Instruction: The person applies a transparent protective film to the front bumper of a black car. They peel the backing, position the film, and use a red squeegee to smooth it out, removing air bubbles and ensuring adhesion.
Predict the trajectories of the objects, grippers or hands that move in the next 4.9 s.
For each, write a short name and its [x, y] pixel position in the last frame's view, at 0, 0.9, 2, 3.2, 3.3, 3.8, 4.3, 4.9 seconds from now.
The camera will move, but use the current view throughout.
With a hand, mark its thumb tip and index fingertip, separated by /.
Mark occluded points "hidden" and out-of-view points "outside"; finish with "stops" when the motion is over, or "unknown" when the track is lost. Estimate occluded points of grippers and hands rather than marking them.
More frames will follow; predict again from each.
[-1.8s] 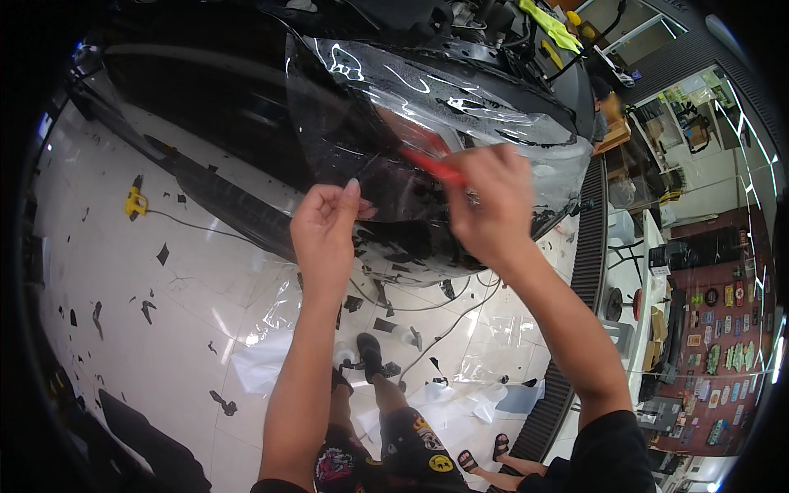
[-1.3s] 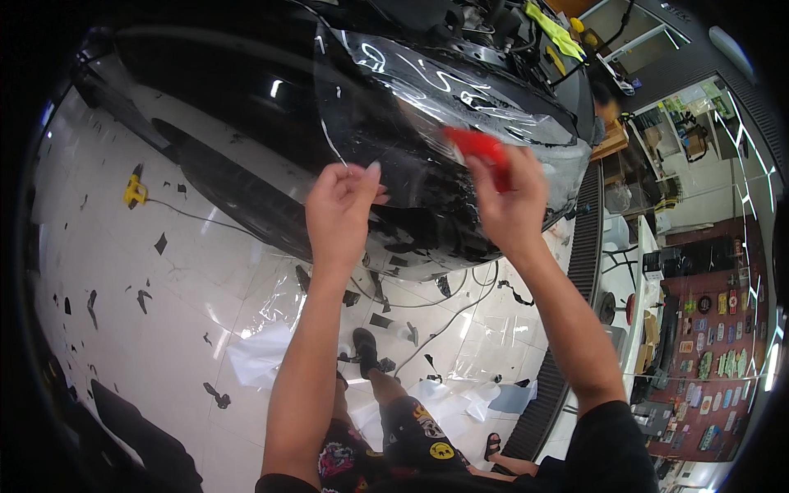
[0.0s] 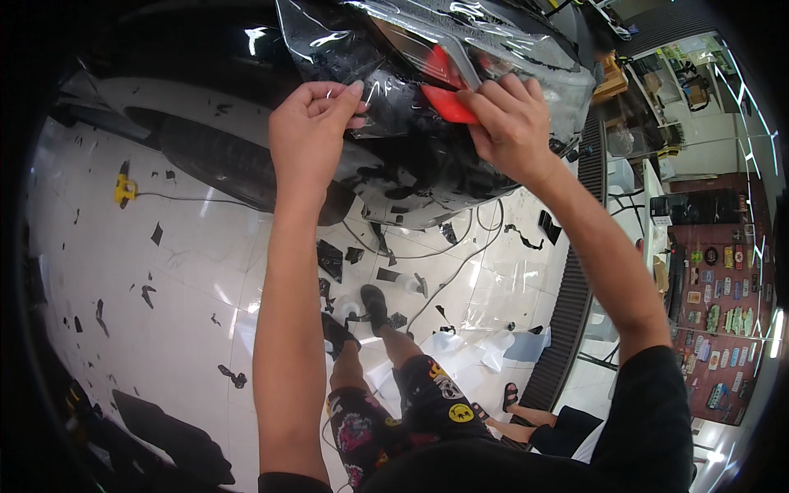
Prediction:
red squeegee: [450, 105] [469, 73] [537, 408] [615, 224] stops
transparent protective film: [432, 55] [434, 51] [453, 84] [453, 84] [453, 84] [453, 84] [453, 97] [527, 187]
clear spray bottle with black trigger: [348, 309] [348, 309] [348, 309] [341, 311] [361, 311] [589, 240] [618, 178] [653, 143]
left hand: [361, 84]/[351, 91] [329, 35]/[325, 49] [342, 318]/[338, 313] [340, 310]/[341, 313] [357, 311]/[350, 311] [607, 199]/[601, 197] [583, 97]/[586, 90] [670, 209]/[671, 200]
right hand: [470, 112]/[462, 102] [458, 73]/[467, 74] [611, 352]/[613, 330] [506, 292]/[501, 283] [501, 290]/[493, 279] [574, 248]/[562, 222] [607, 171]/[602, 158] [622, 141]/[621, 131]

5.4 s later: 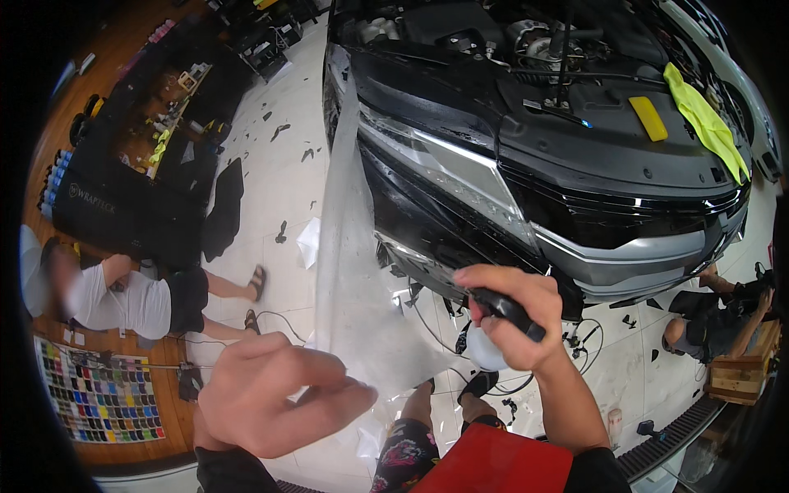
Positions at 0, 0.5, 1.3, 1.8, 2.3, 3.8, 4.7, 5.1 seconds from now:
transparent protective film: [351, 265] [340, 254] [349, 228] [354, 213] [413, 159] [492, 162] stops
clear spray bottle with black trigger: [493, 333] [576, 353] [543, 397] [570, 422] [570, 422] hidden hidden hidden
left hand: [338, 399]/[353, 391] [382, 391]/[395, 389] unknown
right hand: [493, 316]/[461, 272] [531, 354]/[520, 309] [538, 403]/[538, 403] [557, 385]/[575, 378] [503, 346]/[454, 299] [580, 268]/[588, 275] [602, 258]/[595, 255] [603, 253]/[589, 246]

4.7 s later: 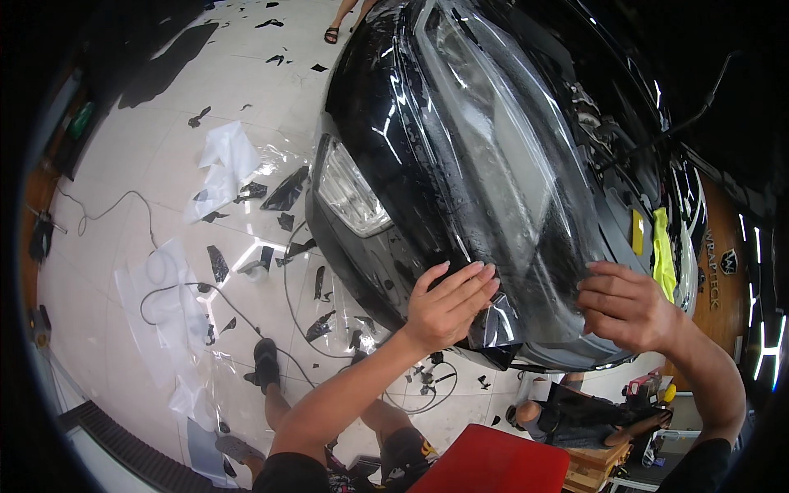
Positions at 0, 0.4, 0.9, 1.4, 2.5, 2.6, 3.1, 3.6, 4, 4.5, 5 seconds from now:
red squeegee: [496, 462] [496, 462] [496, 462] [496, 462] [496, 462] [496, 462] [496, 462] [359, 193] [433, 18] [423, 10] [418, 38]
transparent protective film: [499, 179] [501, 178] [505, 180] [504, 181] [492, 163] [487, 163] [489, 140] [466, 80] [488, 124] [487, 121] [505, 130]
left hand: [484, 300]/[494, 282] [485, 303]/[500, 286] [481, 320]/[493, 289] [484, 328]/[497, 297] [540, 330]/[556, 269] [542, 321]/[554, 264] [545, 320]/[559, 274] [534, 318]/[545, 279] [532, 306]/[559, 262] [529, 301]/[540, 263] [541, 303]/[563, 259]
right hand: [595, 322]/[598, 316] [593, 318]/[588, 305] [592, 314]/[587, 301] [592, 317]/[586, 302] [589, 318]/[585, 305] [588, 317]/[584, 305] [583, 369]/[570, 303] [307, 62]/[242, 57] [451, 14]/[439, 24] [464, 18]/[439, 17] [456, 46]/[439, 33]

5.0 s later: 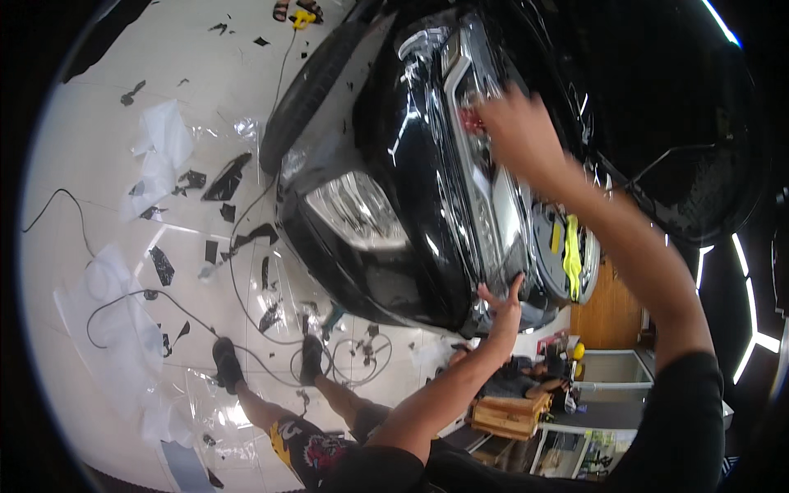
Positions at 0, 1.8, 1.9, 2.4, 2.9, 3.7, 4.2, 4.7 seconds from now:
red squeegee: [473, 120] [496, 268] [501, 283] [484, 280] [487, 264] [462, 105] [504, 300] [507, 294]
transparent protective film: [483, 173] [506, 213] [510, 216] [487, 186] [483, 165] [478, 187] stops
left hand: [497, 303]/[515, 274] [506, 323]/[510, 302] [506, 316]/[510, 295] [501, 316]/[499, 295] [499, 319]/[504, 296] [490, 320]/[511, 296] [492, 321]/[511, 296] [487, 322]/[499, 297]
right hand: [494, 131]/[483, 112] [506, 300]/[504, 276] [501, 299]/[500, 274] [496, 291]/[499, 286] [490, 283]/[496, 275] [472, 117]/[469, 108] [516, 302]/[507, 282] [519, 293]/[514, 281]

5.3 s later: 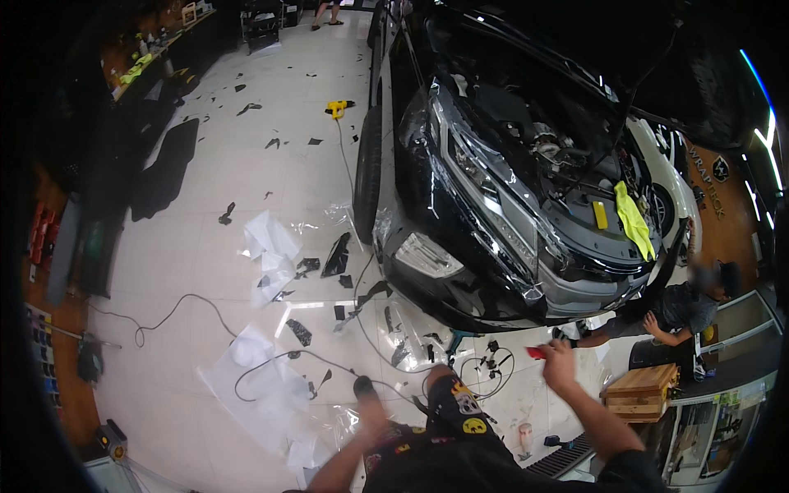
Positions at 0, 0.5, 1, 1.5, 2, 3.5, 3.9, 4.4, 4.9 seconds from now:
red squeegee: [536, 352] [447, 388] [457, 258] [475, 195] [425, 200] [455, 167] [451, 156] [445, 142] [444, 134]
transparent protective film: [483, 197] [483, 197] [483, 197] [483, 197] [480, 194] [485, 187] [481, 182] [479, 172] [474, 159]
left hand: [378, 414]/[374, 407] [216, 421]/[213, 419] [282, 308]/[284, 301] [400, 148]/[406, 145] [489, 166]/[492, 165] [469, 141]/[472, 140] [465, 139]/[468, 138] [452, 123]/[456, 124] [448, 109]/[453, 105]
right hand: [546, 359]/[541, 349] [457, 411]/[461, 413] [483, 287]/[485, 254] [484, 221]/[489, 190] [424, 208]/[430, 197] [445, 176]/[460, 159] [445, 163]/[459, 149] [444, 152]/[457, 138] [439, 144]/[453, 131]

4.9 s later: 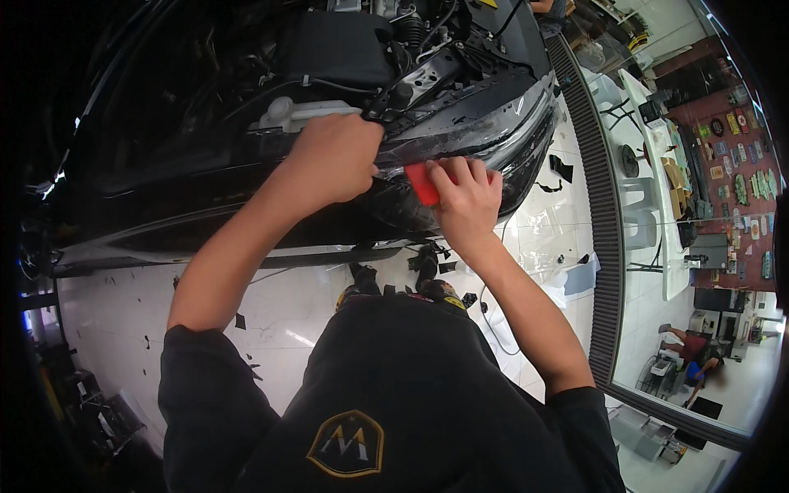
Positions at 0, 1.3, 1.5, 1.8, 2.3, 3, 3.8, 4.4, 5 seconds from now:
red squeegee: [423, 182] [405, 188] [409, 209] [407, 186] [406, 185] [433, 183] [410, 193] [452, 176] [497, 162]
left hand: [369, 169]/[361, 157] [369, 175]/[356, 181] [366, 176]/[362, 173] [377, 183]/[378, 178] [376, 162]/[365, 152] [371, 159]/[352, 146] [371, 195]/[361, 197] [377, 188]/[354, 175] [348, 185]/[333, 175]
right hand: [440, 192]/[432, 167] [410, 211]/[410, 181] [424, 218]/[409, 187] [424, 200]/[407, 168] [420, 195]/[412, 175] [447, 203]/[441, 182] [433, 201]/[417, 178] [461, 195]/[450, 168] [502, 173]/[497, 149]

